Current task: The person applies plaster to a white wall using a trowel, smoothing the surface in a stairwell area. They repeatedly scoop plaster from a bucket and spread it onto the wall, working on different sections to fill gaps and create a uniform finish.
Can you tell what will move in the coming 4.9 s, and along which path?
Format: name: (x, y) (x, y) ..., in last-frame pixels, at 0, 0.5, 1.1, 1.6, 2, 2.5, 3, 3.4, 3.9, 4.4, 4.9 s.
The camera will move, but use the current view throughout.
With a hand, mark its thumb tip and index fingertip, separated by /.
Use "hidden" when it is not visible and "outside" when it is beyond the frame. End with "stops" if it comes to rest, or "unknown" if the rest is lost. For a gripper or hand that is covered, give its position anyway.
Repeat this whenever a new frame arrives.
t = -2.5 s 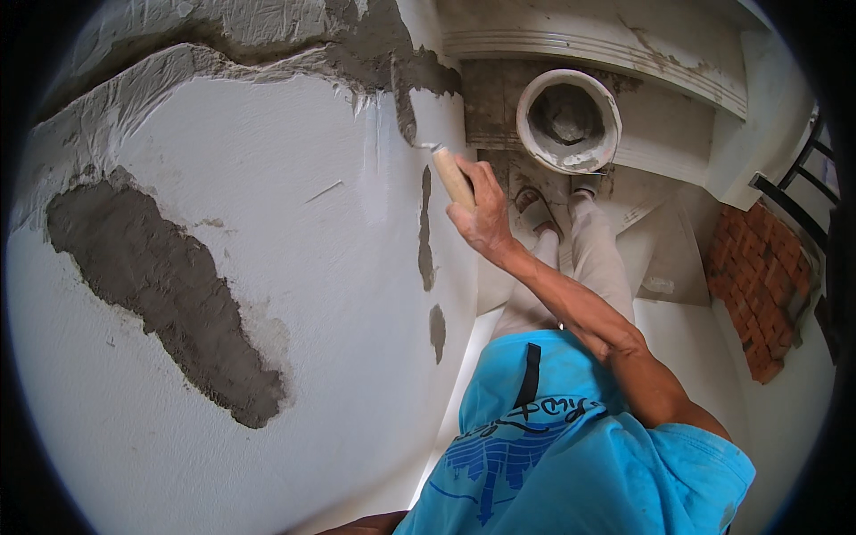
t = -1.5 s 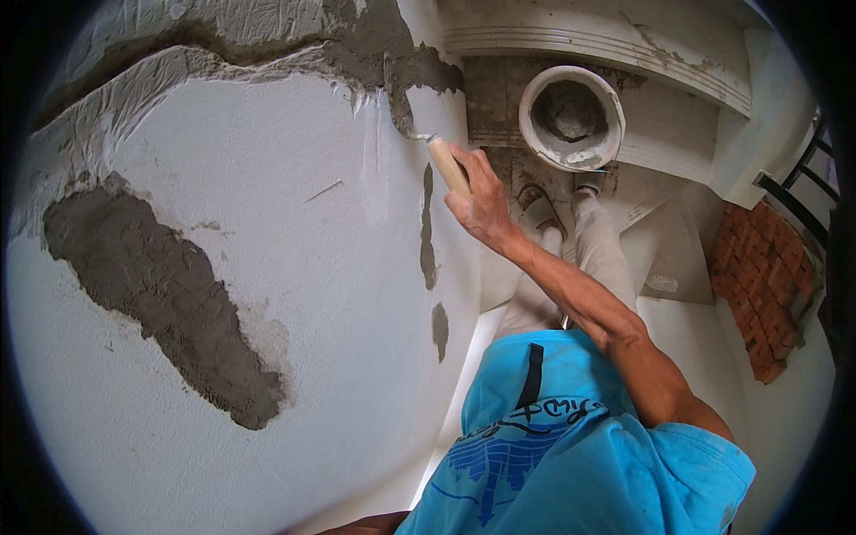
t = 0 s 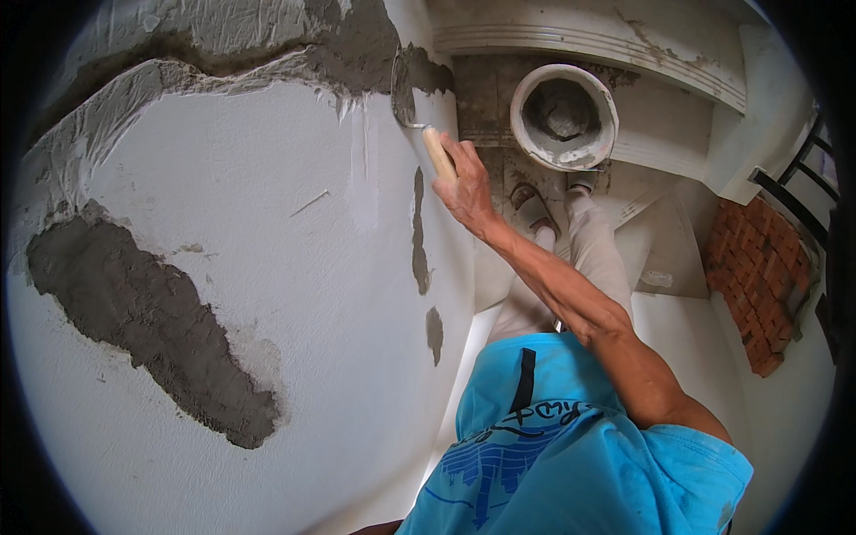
wooden-handled trowel: (420, 127) (437, 147) (432, 140) (404, 160) (435, 130) (407, 157) (394, 147) (415, 144) (422, 161) (417, 163) (402, 160)
right hand: (443, 178)/(445, 135) (464, 198)/(465, 157) (461, 196)/(462, 151) (448, 212)/(444, 164) (464, 180)/(464, 141) (448, 215)/(447, 164) (437, 208)/(431, 157) (456, 206)/(454, 155) (463, 217)/(457, 169) (455, 220)/(452, 172) (445, 218)/(443, 168)

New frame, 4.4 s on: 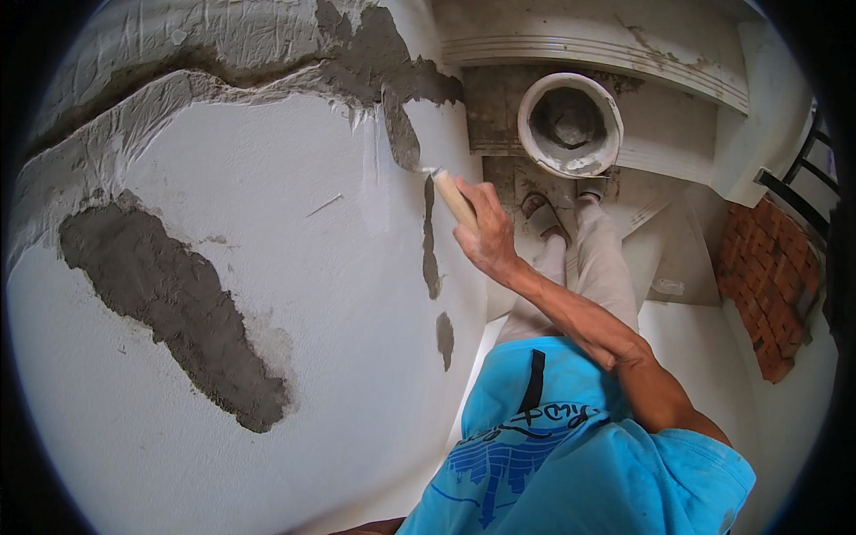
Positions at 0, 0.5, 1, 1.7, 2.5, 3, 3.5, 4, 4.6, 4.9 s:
wooden-handled trowel: (427, 170) (412, 167) (403, 164) (408, 143) (441, 134) (440, 120) (426, 128) (403, 150) (426, 146) (411, 137)
right hand: (463, 224)/(460, 179) (453, 222)/(450, 174) (446, 221)/(440, 172) (450, 205)/(445, 154) (463, 186)/(465, 139) (464, 164)/(465, 121) (455, 177)/(454, 127) (436, 208)/(435, 149) (461, 201)/(456, 145) (445, 193)/(441, 137)

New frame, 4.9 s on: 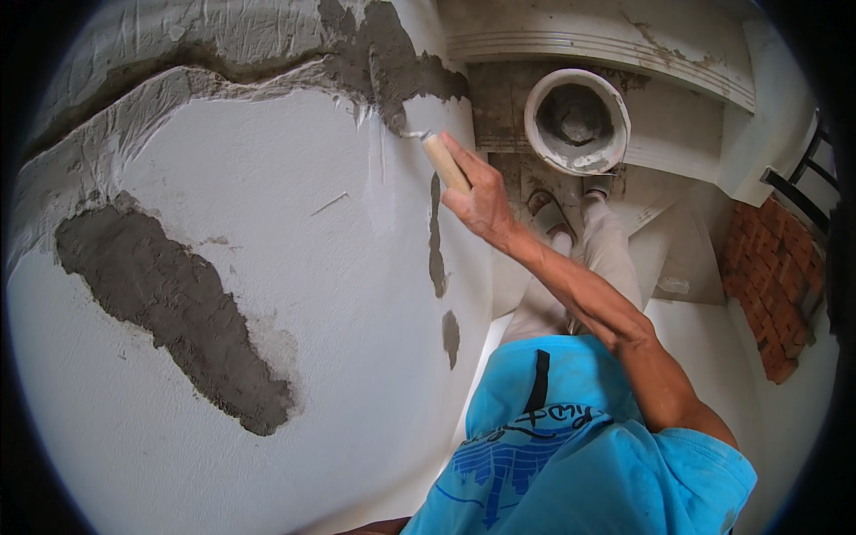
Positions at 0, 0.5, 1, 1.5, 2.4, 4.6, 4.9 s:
wooden-handled trowel: (416, 135) (444, 134) (416, 153) (439, 131) (450, 127) (453, 127) (436, 132)
right hand: (451, 191)/(447, 134) (471, 185)/(469, 134) (452, 206)/(446, 150) (468, 180)/(467, 132) (470, 173)/(473, 129) (468, 179)/(472, 134) (459, 182)/(459, 132)

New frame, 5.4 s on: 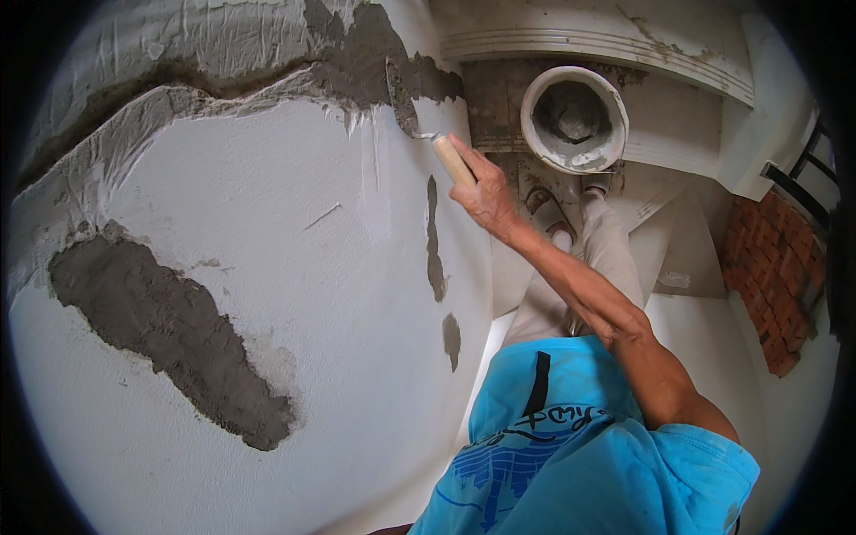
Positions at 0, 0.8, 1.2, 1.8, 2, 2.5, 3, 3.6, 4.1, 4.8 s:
wooden-handled trowel: (427, 136) (399, 177) (391, 109) (372, 158) (380, 176) (424, 183) (522, 176) (614, 167) (616, 149) (614, 140)
left hand: outside outside outside outside outside outside outside outside outside (531, 361)/(517, 342)
right hand: (458, 190)/(453, 136) (448, 229)/(435, 165) (442, 174)/(434, 104) (424, 222)/(406, 151) (437, 237)/(415, 170) (495, 248)/(454, 199) (567, 245)/(544, 206) (637, 207)/(636, 187) (637, 191)/(637, 175) (642, 166)/(639, 147)

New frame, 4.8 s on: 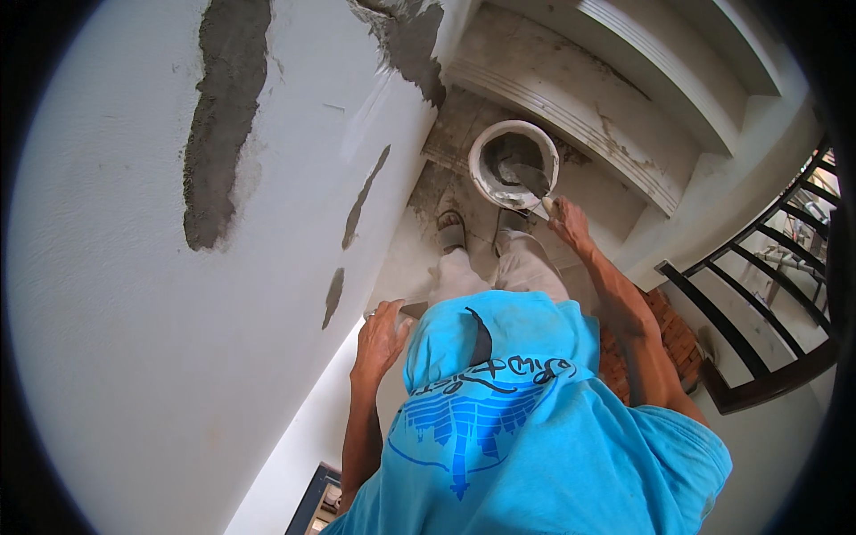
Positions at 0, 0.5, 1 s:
left hand: (408, 323)/(401, 303) (414, 332)/(407, 316) (337, 345)/(326, 320)
right hand: (552, 219)/(556, 204) (549, 208)/(553, 195) (537, 208)/(544, 207)

